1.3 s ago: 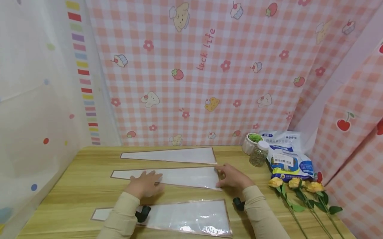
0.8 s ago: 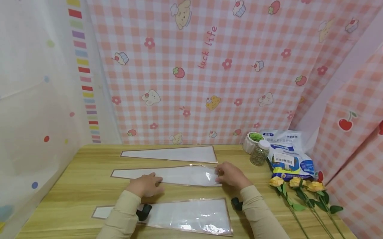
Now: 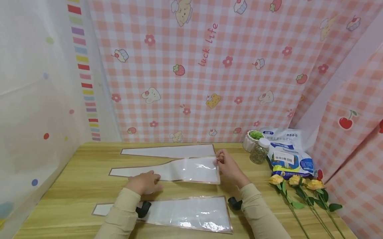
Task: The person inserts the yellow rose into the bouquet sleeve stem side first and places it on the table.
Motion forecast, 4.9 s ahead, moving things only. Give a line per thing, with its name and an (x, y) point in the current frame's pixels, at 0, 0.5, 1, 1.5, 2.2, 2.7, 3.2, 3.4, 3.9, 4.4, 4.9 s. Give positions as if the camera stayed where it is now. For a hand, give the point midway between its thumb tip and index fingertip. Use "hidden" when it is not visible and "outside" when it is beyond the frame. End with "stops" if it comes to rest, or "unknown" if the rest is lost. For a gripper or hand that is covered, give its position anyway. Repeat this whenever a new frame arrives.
clear bouquet sleeve: (168, 171) (167, 172) (166, 172) (148, 180) (148, 180) (146, 179) (146, 181) stops
left hand: (162, 179) (162, 179) (178, 165) (197, 174) (199, 173) (195, 169) (199, 170) (197, 169) stops
right hand: (214, 157) (211, 155) (203, 160) (197, 164) (197, 165) (199, 165) (197, 160) (198, 162) (210, 161) (251, 163) (282, 179)

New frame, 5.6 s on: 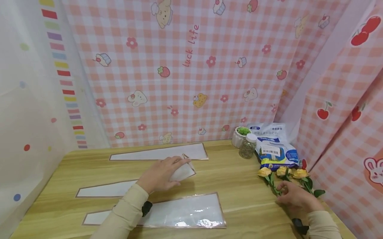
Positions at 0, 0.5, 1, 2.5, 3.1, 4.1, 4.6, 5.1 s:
yellow rose: (276, 192) (277, 193) (279, 177) (244, 151) (238, 141) (220, 146) (216, 149) (211, 153)
left hand: (185, 169) (186, 171) (185, 171) (187, 172) (190, 173) (193, 172) (191, 169) (190, 167)
right hand: (272, 191) (273, 187) (273, 171) (242, 140) (238, 131) (223, 136) (218, 141) (213, 146)

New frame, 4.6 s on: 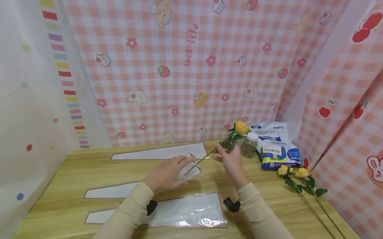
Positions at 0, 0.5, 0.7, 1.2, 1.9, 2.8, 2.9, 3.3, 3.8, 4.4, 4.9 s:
clear bouquet sleeve: (139, 184) (134, 186) (135, 185) (132, 188) (131, 188) (129, 188) (129, 188) (131, 182) (134, 179) (137, 177) (130, 178)
yellow rose: (215, 148) (211, 152) (207, 153) (202, 156) (199, 159) (197, 163) (197, 163) (200, 160) (200, 156) (193, 161) (189, 158)
left hand: (192, 168) (191, 166) (191, 165) (191, 164) (188, 165) (187, 166) (185, 165) (181, 165) (180, 164) (182, 163) (178, 158)
right hand: (219, 140) (214, 145) (211, 148) (205, 151) (202, 154) (202, 157) (202, 156) (205, 154) (204, 151) (196, 156) (198, 153)

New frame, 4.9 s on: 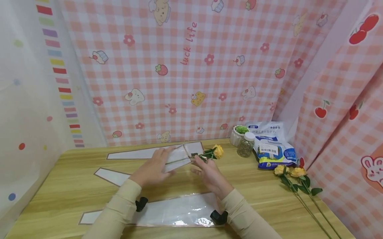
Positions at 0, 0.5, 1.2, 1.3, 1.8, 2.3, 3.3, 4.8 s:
yellow rose: (187, 158) (186, 156) (178, 157) (178, 157) (182, 156) (178, 157) (171, 163) (170, 166)
right hand: (196, 152) (209, 145) (210, 142) (209, 141) (213, 139) (209, 141) (201, 147) (195, 155)

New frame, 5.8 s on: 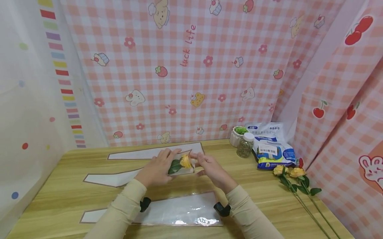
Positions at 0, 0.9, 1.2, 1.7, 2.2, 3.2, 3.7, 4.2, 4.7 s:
clear bouquet sleeve: (135, 175) (136, 174) (136, 171) (158, 175) (159, 174) (160, 174) (158, 175) (159, 174) (160, 168)
clear bouquet sleeve: (156, 153) (156, 153) (156, 153) (156, 153) (156, 153) (156, 153) (152, 150) (154, 144) (154, 131)
yellow rose: (172, 169) (170, 170) (166, 170) (169, 176) (170, 174) (168, 174) (165, 172) (167, 169) (167, 163)
left hand: (179, 161) (179, 163) (173, 165) (161, 169) (160, 171) (159, 172) (158, 173) (159, 172) (161, 167)
right hand: (191, 152) (193, 159) (197, 159) (203, 163) (204, 164) (207, 159) (203, 153) (199, 145) (195, 135)

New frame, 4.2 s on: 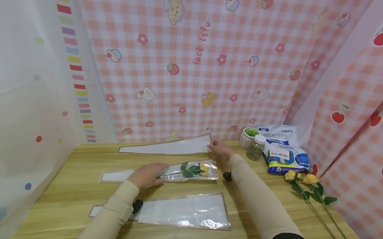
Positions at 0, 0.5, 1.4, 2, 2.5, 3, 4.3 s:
clear bouquet sleeve: (167, 173) (168, 167) (156, 159) (141, 157) (171, 153) stops
clear bouquet sleeve: (169, 147) (175, 138) (171, 150) (159, 160) (162, 182) (165, 178) (149, 180)
yellow rose: (180, 173) (180, 166) (165, 164) (210, 151) (195, 158) stops
left hand: (167, 171) (169, 165) (143, 168) (140, 159) (165, 172) (146, 160) (198, 169)
right hand: (207, 145) (205, 135) (201, 154) (199, 159) (196, 164) (207, 161) (200, 163)

